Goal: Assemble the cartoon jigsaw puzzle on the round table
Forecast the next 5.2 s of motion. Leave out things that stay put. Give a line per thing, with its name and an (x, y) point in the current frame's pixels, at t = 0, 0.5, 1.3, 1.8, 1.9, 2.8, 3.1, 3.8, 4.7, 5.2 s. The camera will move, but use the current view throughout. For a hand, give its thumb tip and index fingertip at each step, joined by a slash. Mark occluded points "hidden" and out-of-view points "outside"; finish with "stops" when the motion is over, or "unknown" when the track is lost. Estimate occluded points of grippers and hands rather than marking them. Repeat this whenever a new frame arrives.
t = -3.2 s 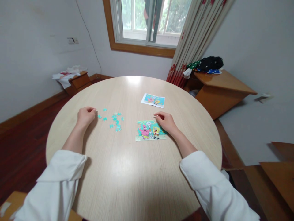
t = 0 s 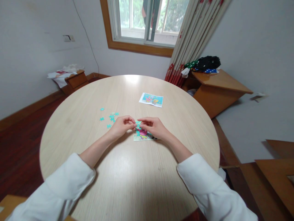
right hand: (140, 125)/(136, 121) (140, 126)/(134, 123) (138, 124)/(140, 124) (138, 124)/(139, 124) (138, 124)/(139, 124) (141, 124)/(138, 122) (140, 125)/(136, 123) (139, 126)/(134, 124) (140, 129)/(135, 126) (140, 129)/(138, 128)

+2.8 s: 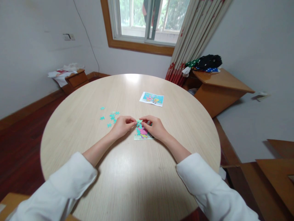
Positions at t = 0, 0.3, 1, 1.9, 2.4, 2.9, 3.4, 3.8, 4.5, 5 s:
partly assembled cartoon jigsaw puzzle: (146, 132) (146, 132) (146, 132) (147, 132) (147, 132) (147, 132) (147, 132) (147, 132) (146, 129) (147, 126)
left hand: (138, 123)/(137, 125) (139, 124)/(137, 125) (137, 124)/(138, 126) (136, 126)/(135, 128) (136, 126)/(136, 128) (136, 126)/(137, 128) (135, 127)/(138, 129) (135, 128)/(140, 130) (128, 120)/(132, 118) (108, 109)/(112, 108)
right hand: (142, 123)/(138, 121) (141, 124)/(137, 122) (140, 125)/(135, 123) (140, 128)/(136, 125) (140, 128)/(138, 128) (142, 127)/(138, 127) (144, 125)/(139, 127) (143, 124)/(138, 124) (140, 133)/(136, 118) (140, 131)/(140, 116)

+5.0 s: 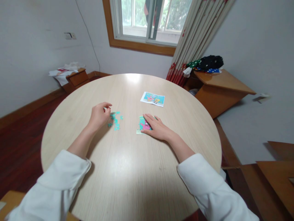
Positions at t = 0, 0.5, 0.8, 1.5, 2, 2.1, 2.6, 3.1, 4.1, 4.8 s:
turquoise and green jigsaw piece: (122, 118) (122, 118) (122, 118) (122, 118) (122, 118) (122, 118) (123, 117) (124, 117) (127, 115) (128, 116)
left hand: (109, 109)/(113, 107) (109, 109)/(106, 114) (101, 105)/(101, 109) (103, 107)/(103, 109) (123, 119)/(122, 118) (123, 119)/(122, 118) (123, 119)/(124, 117) (125, 116)/(124, 116) (129, 117)/(127, 115) (128, 118)/(128, 115)
right hand: (141, 131)/(141, 116) (140, 129)/(141, 117) (141, 128)/(141, 117) (140, 127)/(140, 117) (140, 127)/(140, 117) (140, 127)/(141, 116) (140, 128)/(140, 116) (140, 128)/(140, 117) (143, 125)/(140, 117) (159, 117)/(154, 116)

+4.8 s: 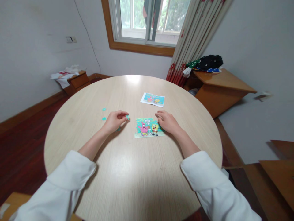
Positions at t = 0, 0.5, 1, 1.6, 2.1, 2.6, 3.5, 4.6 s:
turquoise and green jigsaw piece: (128, 117) (128, 119) (130, 120) (131, 121) stops
left hand: (128, 119)/(128, 116) (128, 120)/(129, 117) (129, 121)/(131, 119) (131, 122)/(132, 120) (131, 122)/(133, 120) (131, 122)/(133, 121) (129, 122)/(133, 121) (130, 121)/(132, 123)
right hand: (159, 118)/(154, 117) (158, 120)/(155, 120) (151, 125)/(155, 126) (150, 126)/(153, 126) (149, 126)/(152, 125) (149, 126)/(151, 125) stops

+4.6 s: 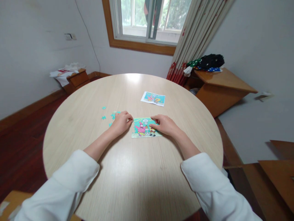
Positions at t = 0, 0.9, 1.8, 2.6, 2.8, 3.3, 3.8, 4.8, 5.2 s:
left hand: (131, 120)/(133, 122) (129, 118)/(131, 120) (132, 122)/(133, 120) (128, 120)/(131, 122) (128, 121)/(131, 122) (127, 122)/(131, 123) (125, 118)/(129, 117) (113, 111)/(113, 110) (101, 106)/(96, 108)

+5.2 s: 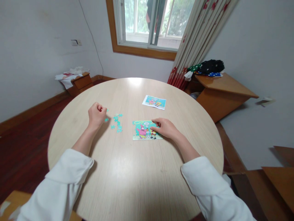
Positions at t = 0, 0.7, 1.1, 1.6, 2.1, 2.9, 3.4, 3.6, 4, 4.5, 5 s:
pale green jigsaw piece: hidden (117, 114) (117, 114) (117, 114) (117, 114) (117, 114) (116, 116) (116, 116) (121, 114) (137, 124) (143, 128)
left hand: (103, 109)/(100, 110) (95, 109)/(92, 109) (95, 109)/(90, 111) (96, 108)/(91, 109) (97, 107)/(92, 108) (117, 116)/(116, 115) unknown
right hand: (151, 127)/(151, 124) (162, 117)/(161, 113) (162, 118)/(161, 114) (164, 118)/(161, 114) (163, 117)/(161, 115) (161, 118)/(160, 116) (160, 119)/(160, 117) (160, 119)/(159, 117) (161, 118)/(159, 117) (149, 121)/(145, 121) (142, 130)/(141, 128)

